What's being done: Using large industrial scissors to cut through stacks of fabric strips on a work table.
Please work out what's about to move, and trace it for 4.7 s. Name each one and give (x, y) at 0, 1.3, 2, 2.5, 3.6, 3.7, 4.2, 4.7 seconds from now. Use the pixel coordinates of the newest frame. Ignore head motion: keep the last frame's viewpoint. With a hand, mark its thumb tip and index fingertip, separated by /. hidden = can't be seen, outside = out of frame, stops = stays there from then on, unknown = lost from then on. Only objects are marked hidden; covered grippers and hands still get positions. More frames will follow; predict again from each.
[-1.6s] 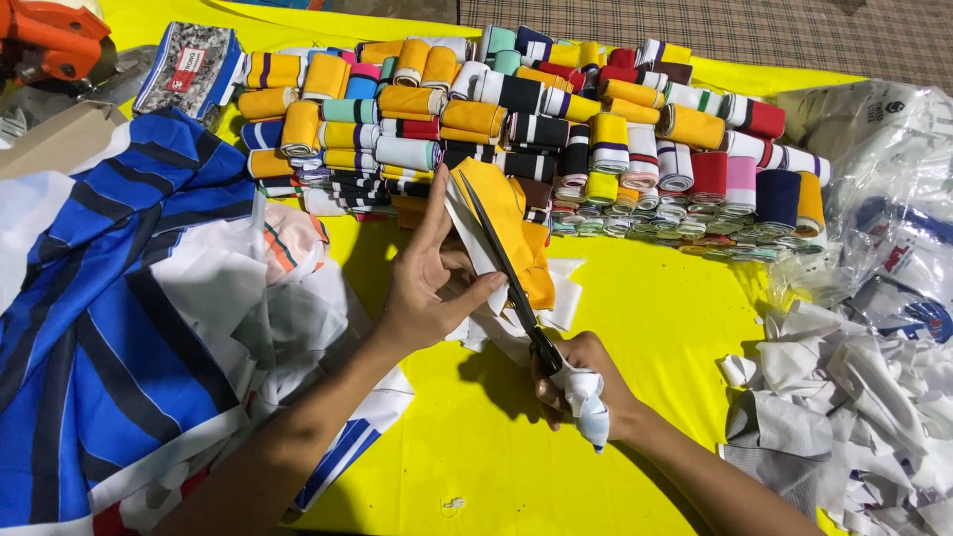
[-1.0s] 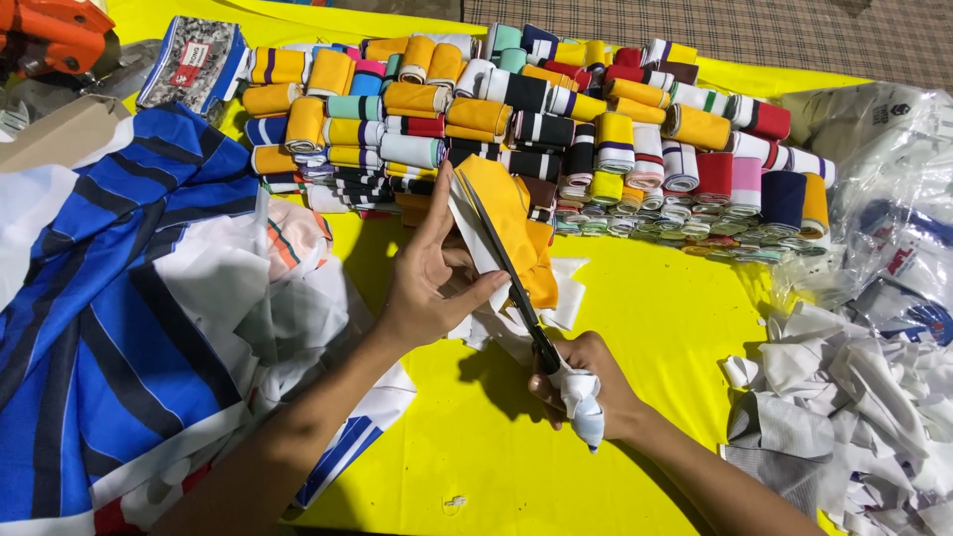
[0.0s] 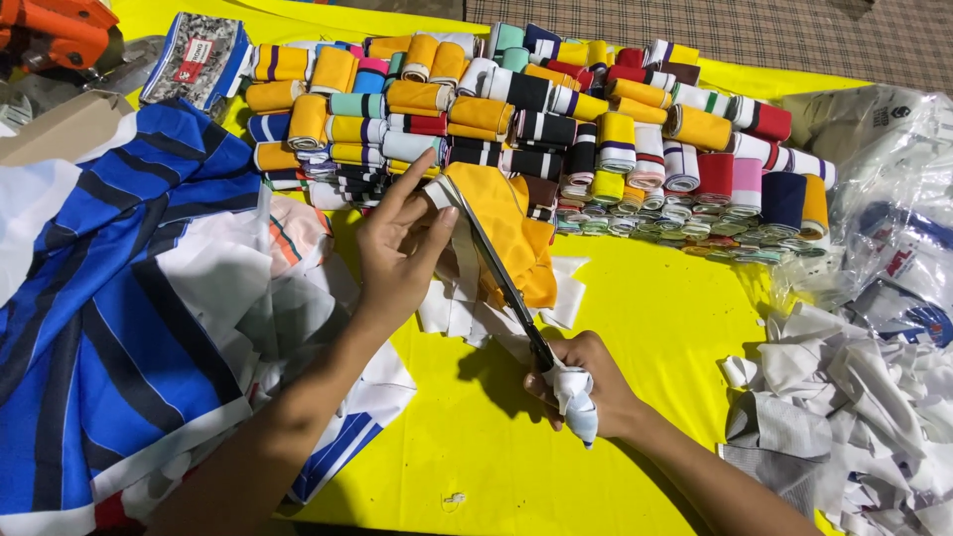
left hand: (454, 215)/(434, 156) (489, 264)/(445, 154) (492, 271)/(442, 153) (494, 271)/(443, 154) (502, 282)/(438, 151) (502, 282)/(438, 151) (455, 224)/(432, 154) (466, 227)/(438, 157)

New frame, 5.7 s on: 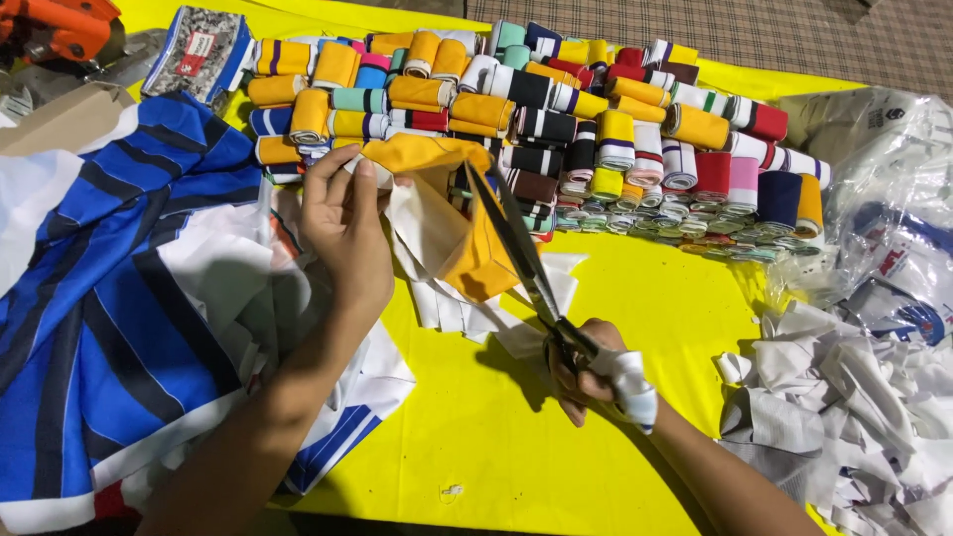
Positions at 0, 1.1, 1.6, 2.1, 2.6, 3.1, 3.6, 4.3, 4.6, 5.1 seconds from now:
large black scissors with cloth-wrapped handle: (548, 304) (647, 268) (613, 261) (604, 258) (587, 255) (569, 269) (582, 257) (592, 263) (585, 258) (595, 255)
yellow fabric piece with white border: (451, 220) (516, 258) (512, 263) (501, 257) (497, 252) stops
left hand: (365, 169)/(353, 150) (512, 260)/(487, 177) (474, 223)/(464, 196) (563, 345)/(537, 335) (553, 308)/(549, 315) (513, 266)/(488, 232) (539, 293)/(538, 277) (509, 274)/(539, 257) (514, 287)/(543, 274) (527, 281)/(543, 270)
right hand: (578, 385)/(575, 394) (588, 324)/(608, 302) (569, 317)/(580, 305) (561, 318)/(563, 323) (555, 323)/(559, 336) (548, 339)/(547, 343) (552, 321)/(547, 323) (536, 340)/(546, 316) (531, 343)/(544, 315) (540, 332)/(551, 313)

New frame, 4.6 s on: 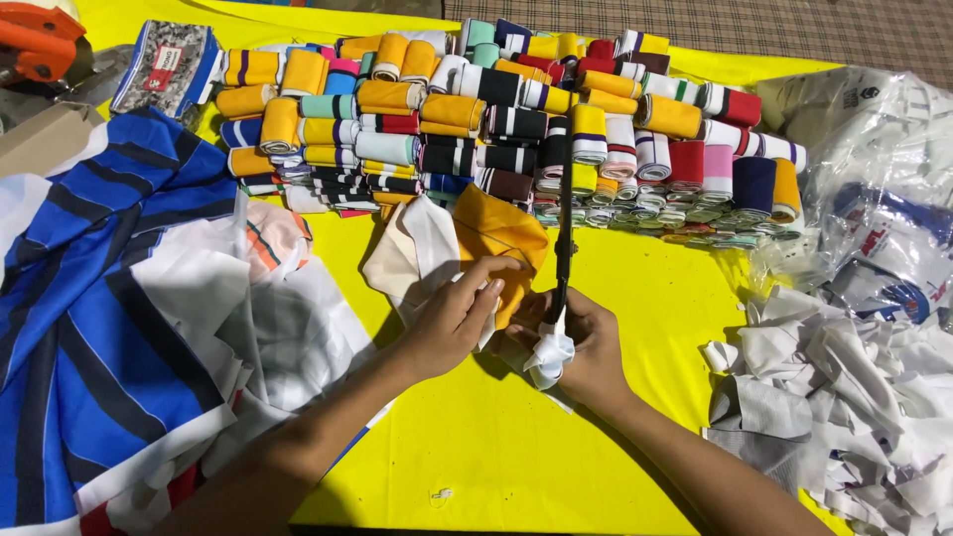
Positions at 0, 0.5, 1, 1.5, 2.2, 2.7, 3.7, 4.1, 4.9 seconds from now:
large black scissors with cloth-wrapped handle: (564, 253) (576, 249) (581, 252) (575, 254) (577, 252) (576, 253) (523, 292) (529, 298) (534, 300)
yellow fabric piece with white border: (471, 247) (474, 246) (474, 246) (474, 245) (474, 246) (471, 248) (434, 219) (426, 214) (426, 212)
left hand: (492, 287)/(523, 272) (504, 280)/(520, 268) (501, 285)/(514, 275) (515, 292)/(508, 272) (502, 280)/(506, 241) (487, 274)/(503, 254) (443, 233)/(312, 116) (439, 241)/(366, 128) (436, 242)/(383, 139)
right hand: (514, 342)/(526, 312) (525, 329)/(535, 310) (518, 333)/(535, 303) (519, 330)/(539, 305) (516, 329)/(535, 296) (523, 318)/(534, 296) (558, 355)/(578, 375) (590, 339)/(593, 368) (611, 331)/(596, 365)

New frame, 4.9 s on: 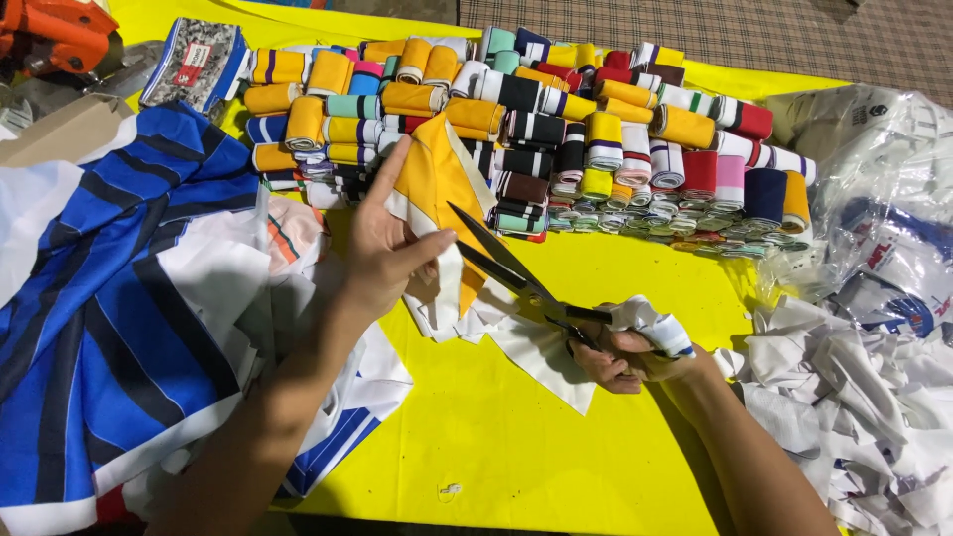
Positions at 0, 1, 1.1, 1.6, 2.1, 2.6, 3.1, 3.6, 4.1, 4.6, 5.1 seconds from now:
large black scissors with cloth-wrapped handle: (543, 302) (537, 305) (539, 302) (530, 296) (517, 303) (523, 305) (513, 289) (523, 289) (527, 287) (527, 286) (524, 295)
yellow fabric piece with white border: (442, 211) (441, 209) (444, 211) (447, 213) (470, 214) (460, 217) (448, 208) (458, 211) (463, 202) (469, 199) (473, 206)
left hand: (451, 240)/(402, 140) (426, 224)/(394, 141) (440, 234)/(398, 141) (460, 234)/(415, 141) (447, 175)/(453, 144) (452, 198)/(399, 152) (434, 218)/(381, 225) (453, 211)/(449, 192) (469, 228)/(461, 238) (453, 213)/(443, 179) (463, 217)/(445, 147)
right hand: (619, 334)/(603, 367) (616, 330)/(596, 369) (613, 330)/(594, 368) (577, 356)/(576, 380) (533, 353)/(533, 387) (536, 367)/(541, 397) (550, 357)/(547, 377) (551, 354)/(546, 379) (564, 355)/(548, 373) (558, 354)/(551, 377) (548, 361)/(552, 395)

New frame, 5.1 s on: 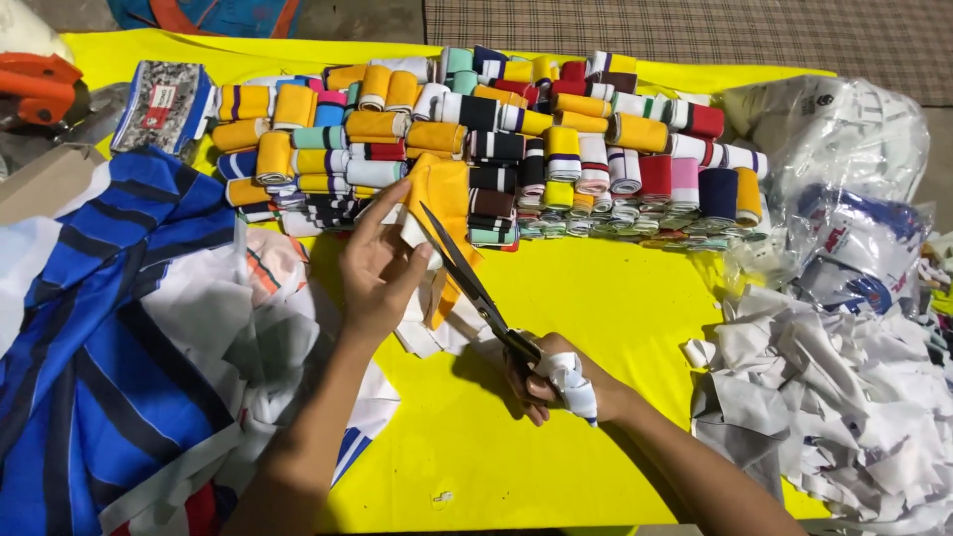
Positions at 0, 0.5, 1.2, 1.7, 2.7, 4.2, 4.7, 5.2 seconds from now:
left hand: (429, 249)/(405, 185) (435, 271)/(400, 187) (449, 285)/(403, 175) (451, 283)/(401, 172) (452, 289)/(401, 172) (452, 291)/(395, 168) (431, 236)/(384, 199) (429, 242)/(399, 185)
right hand: (520, 380)/(528, 410) (516, 385)/(536, 400) (519, 382)/(538, 390) stops

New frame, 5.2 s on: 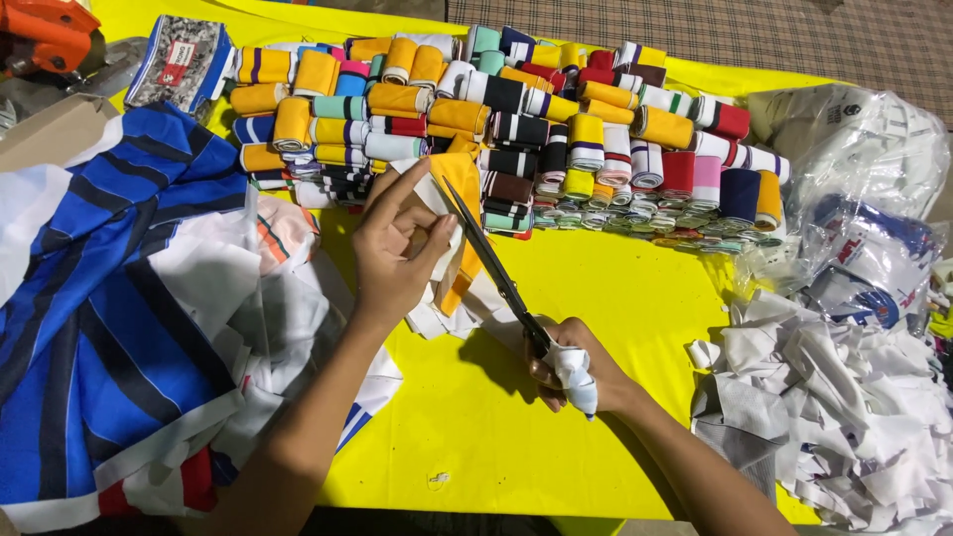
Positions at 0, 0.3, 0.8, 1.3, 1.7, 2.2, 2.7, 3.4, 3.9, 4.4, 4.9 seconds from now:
left hand: (450, 222)/(425, 161) (441, 221)/(430, 168) (454, 225)/(435, 164) (479, 247)/(440, 159) (483, 252)/(439, 155) (481, 254)/(435, 158) (482, 253)/(434, 159) (484, 256)/(434, 155) stops

